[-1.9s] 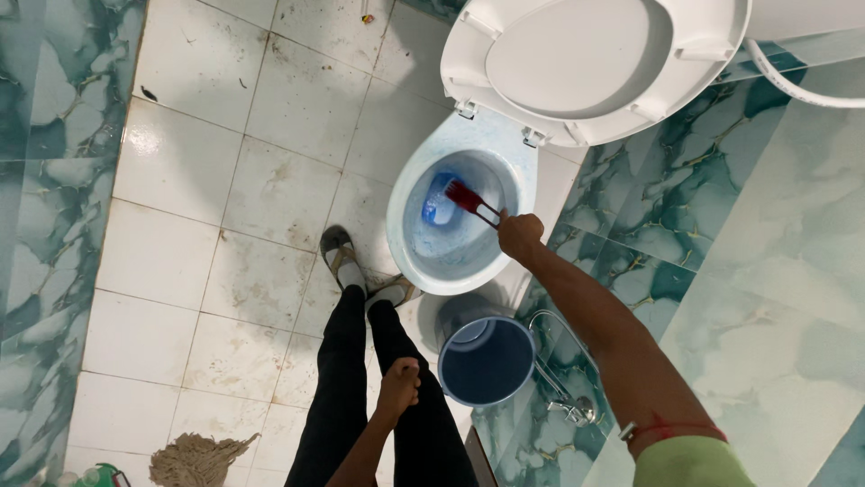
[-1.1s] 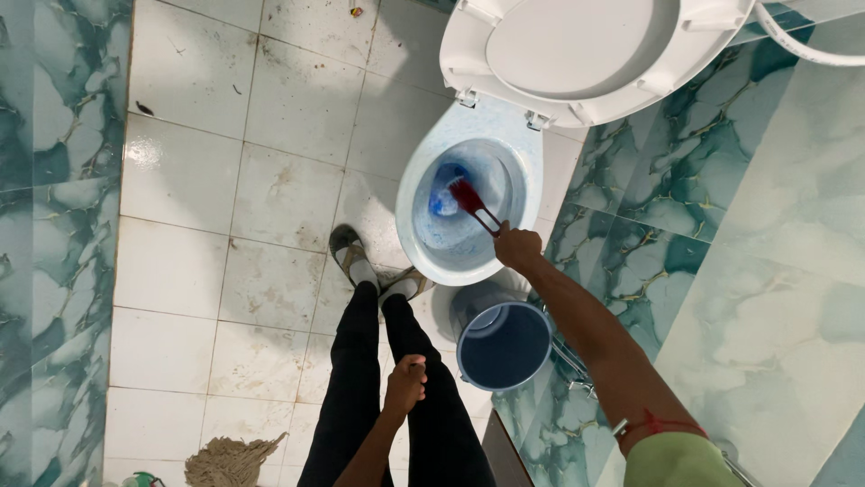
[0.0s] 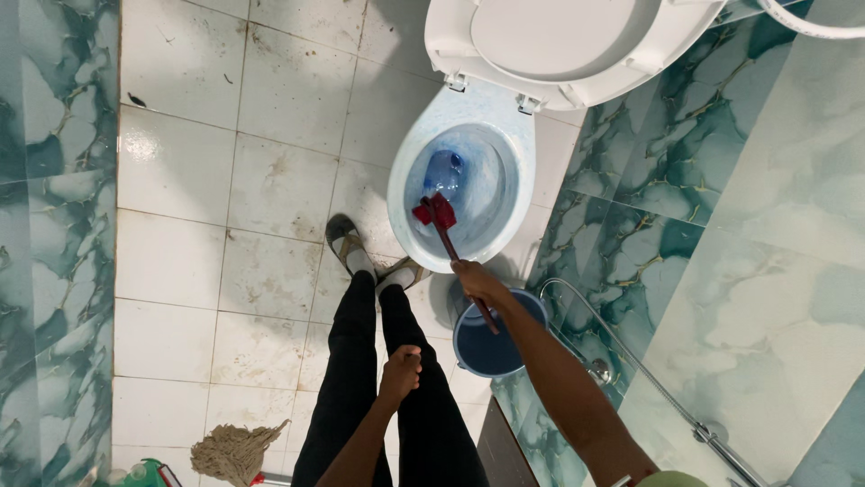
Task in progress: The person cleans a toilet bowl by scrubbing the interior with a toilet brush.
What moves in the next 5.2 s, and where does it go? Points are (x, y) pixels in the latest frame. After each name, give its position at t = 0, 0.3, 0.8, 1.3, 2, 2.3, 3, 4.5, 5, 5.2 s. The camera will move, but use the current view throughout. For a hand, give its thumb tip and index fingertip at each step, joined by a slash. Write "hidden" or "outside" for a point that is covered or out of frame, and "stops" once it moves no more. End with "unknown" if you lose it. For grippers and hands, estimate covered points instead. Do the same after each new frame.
red toilet brush: (446, 241) (450, 237) (444, 225) (440, 218) (464, 191) (431, 205) (508, 226) (475, 270) (505, 303) (516, 290)
left hand: (417, 352)/(421, 347) (417, 354)/(421, 349) (416, 357)/(420, 351) (414, 359)/(417, 354) (412, 360)/(415, 355) (412, 361)/(416, 356) (414, 356)/(418, 352) (279, 358)/(284, 353) (242, 401)/(249, 391) (254, 386)/(256, 365)
right hand: (459, 262)/(458, 273) (458, 254)/(459, 270) (450, 236)/(440, 247) (443, 228)/(436, 239) (468, 194)/(453, 194) (419, 228)/(414, 236) (526, 265)/(541, 258) (487, 300)/(486, 305) (502, 345)/(501, 343) (527, 333)/(533, 326)

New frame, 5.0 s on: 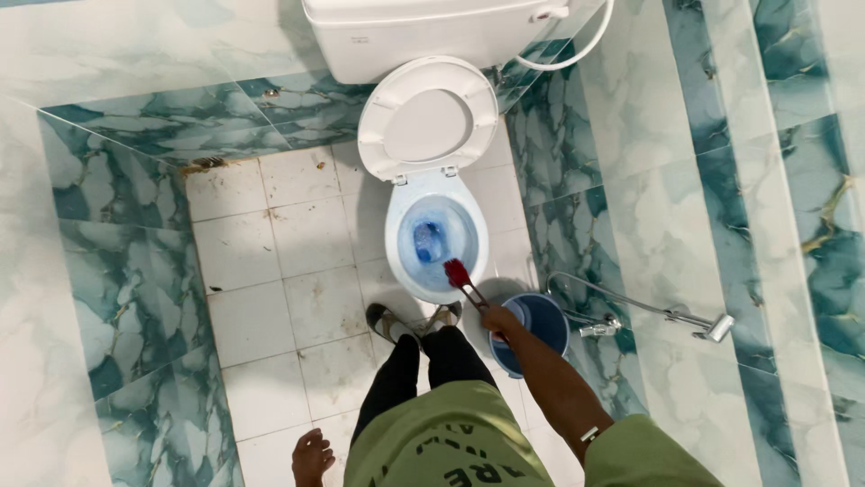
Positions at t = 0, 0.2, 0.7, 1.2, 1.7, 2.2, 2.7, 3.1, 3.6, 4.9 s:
red toilet brush: (470, 291) (470, 278) (463, 263) (422, 281) (418, 276) (420, 270) (424, 271) (437, 256) (426, 271) (444, 265)
left hand: (320, 423)/(324, 419) (320, 401)/(318, 392) (336, 466)/(334, 459) outside outside outside outside outside outside outside
right hand: (482, 319)/(484, 320) (491, 301)/(497, 296) (483, 277)/(485, 278) (449, 304)/(446, 304) (454, 292)/(451, 291) (457, 283)/(456, 284) (450, 283)/(450, 284) (459, 266)/(461, 265) (456, 272)/(457, 271) (453, 280)/(457, 279)

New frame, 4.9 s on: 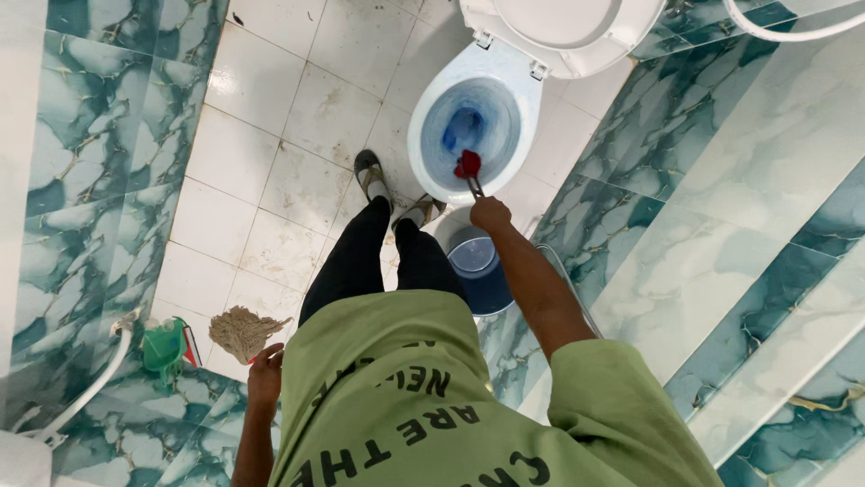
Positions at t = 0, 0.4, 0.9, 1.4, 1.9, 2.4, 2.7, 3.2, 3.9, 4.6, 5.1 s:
red toilet brush: (473, 183) (453, 173) (474, 173) (451, 172) (457, 182) (480, 172) (463, 183) (493, 147) (468, 178) (474, 178) (450, 174)
right hand: (469, 204)/(472, 205) (459, 202)/(466, 204) (471, 201)/(474, 204) (450, 202)/(454, 204) (484, 215)/(486, 209) (498, 192)/(500, 194) (491, 192)/(492, 192) (497, 179)/(496, 179) (495, 186)/(494, 186) (489, 189)/(493, 190) (486, 184)/(487, 188)

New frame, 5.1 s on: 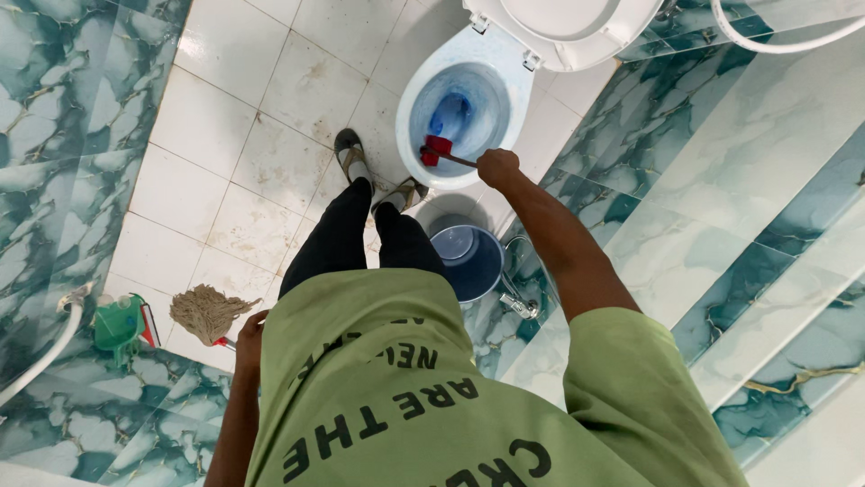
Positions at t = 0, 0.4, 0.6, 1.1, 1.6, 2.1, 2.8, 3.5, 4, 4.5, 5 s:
red toilet brush: (454, 158) (470, 162) (453, 163) (451, 176) (452, 197) (467, 148) (462, 124) (467, 121) (466, 117) (463, 128) (467, 128)
left hand: (274, 318)/(270, 313) (275, 323)/(272, 317) (276, 323)/(270, 316) (287, 313)/(282, 300) (277, 214)/(281, 211) (413, 151)/(410, 148) (426, 149)/(419, 153) (427, 147)/(419, 150) (423, 144)/(419, 147) (426, 168)/(424, 170) (437, 167)/(428, 173)
right hand: (490, 172)/(490, 175) (489, 163)/(490, 167) (487, 166)/(487, 169) (466, 206)/(472, 198) (434, 217)/(436, 233) (429, 165)/(434, 176) (419, 145)/(416, 145) (430, 156)/(430, 153) (423, 152)/(421, 139) (434, 173)/(425, 167) (444, 177)/(439, 170)

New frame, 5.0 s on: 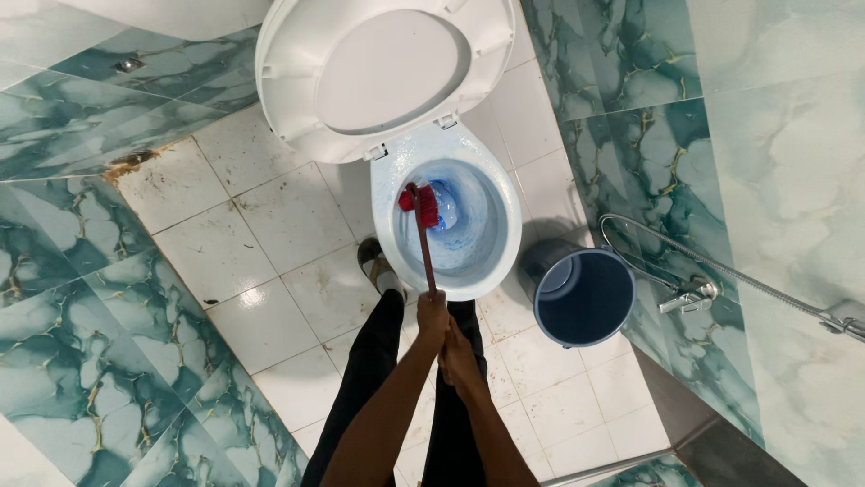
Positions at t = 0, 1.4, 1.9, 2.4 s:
red toilet brush: (424, 243) (505, 388) (513, 423) (539, 440)
left hand: (443, 289)/(444, 298) (328, 381)/(333, 373) (360, 373)/(365, 360) (296, 261)/(287, 245)
right hand: (450, 326)/(442, 314) (511, 454)/(501, 449) outside/(489, 485) outside

